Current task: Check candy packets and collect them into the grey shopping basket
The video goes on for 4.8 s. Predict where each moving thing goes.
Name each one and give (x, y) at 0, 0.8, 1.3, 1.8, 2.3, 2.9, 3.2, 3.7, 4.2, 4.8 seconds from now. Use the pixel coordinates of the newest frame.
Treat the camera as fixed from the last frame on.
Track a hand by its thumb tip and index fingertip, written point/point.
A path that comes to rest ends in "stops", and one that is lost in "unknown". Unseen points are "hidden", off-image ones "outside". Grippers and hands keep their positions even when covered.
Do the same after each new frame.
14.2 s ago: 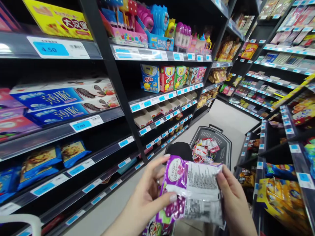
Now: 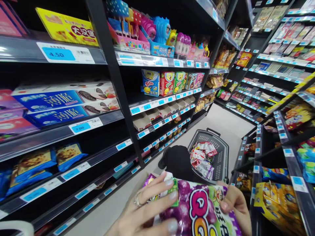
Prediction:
purple grape candy packet: (197, 210) (188, 187) (187, 194) (186, 194) (189, 199) (192, 201) (203, 211) (224, 181) hidden hidden
purple grape candy packet: hidden hidden hidden hidden hidden (159, 211) (159, 211) (159, 199) (195, 198) (187, 180)
right hand: (221, 204)/(224, 215) (211, 187)/(212, 163) (209, 205)/(209, 191) (212, 192)/(204, 194) (212, 187)/(210, 196) (212, 210)/(208, 203) unknown

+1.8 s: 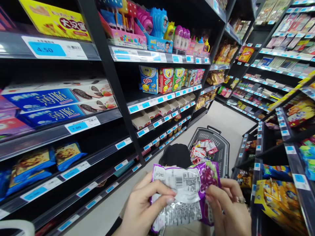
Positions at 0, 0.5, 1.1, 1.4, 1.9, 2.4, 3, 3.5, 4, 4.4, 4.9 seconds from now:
purple grape candy packet: (185, 195) (188, 201) (192, 202) (203, 212) (224, 179) hidden hidden hidden hidden hidden hidden
purple grape candy packet: hidden hidden (157, 213) (157, 213) (158, 199) (194, 201) (186, 181) (193, 191) (190, 203) (189, 203) (214, 165)
left hand: (173, 194)/(173, 201) (177, 187)/(175, 186) (169, 183)/(176, 186) (183, 202)/(177, 226) (158, 207)/(156, 197) (178, 186)/(190, 180) (180, 182)/(177, 164) (176, 195)/(177, 170) (179, 200)/(181, 204) (180, 189)/(175, 182) unknown
right hand: (212, 193)/(204, 195) (212, 188)/(210, 197) (212, 212)/(208, 204) unknown

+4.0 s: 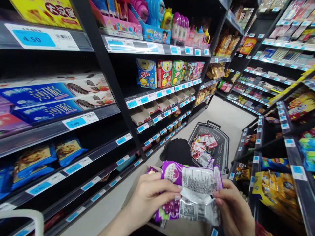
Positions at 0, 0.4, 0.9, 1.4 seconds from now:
purple grape candy packet: (190, 193) (189, 193) (214, 158) (203, 158)
left hand: (179, 191)/(181, 195) (180, 181)/(175, 175) unknown
right hand: (214, 199)/(212, 201) (215, 188)/(219, 184) (219, 154)/(220, 156) (207, 154)/(209, 153)

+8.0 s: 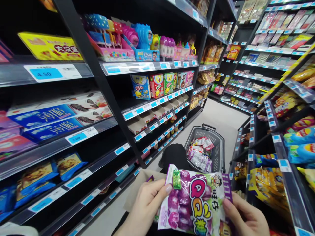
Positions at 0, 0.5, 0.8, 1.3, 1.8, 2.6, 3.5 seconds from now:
purple grape candy packet: (196, 202) (192, 194) (205, 205) (209, 213) (183, 178) (189, 194) (208, 163)
left hand: (173, 184)/(167, 209) (171, 180)/(169, 199) (162, 226)/(182, 201) outside/(207, 222) (185, 195)/(188, 179) (173, 191)/(170, 200) (156, 210)/(153, 204)

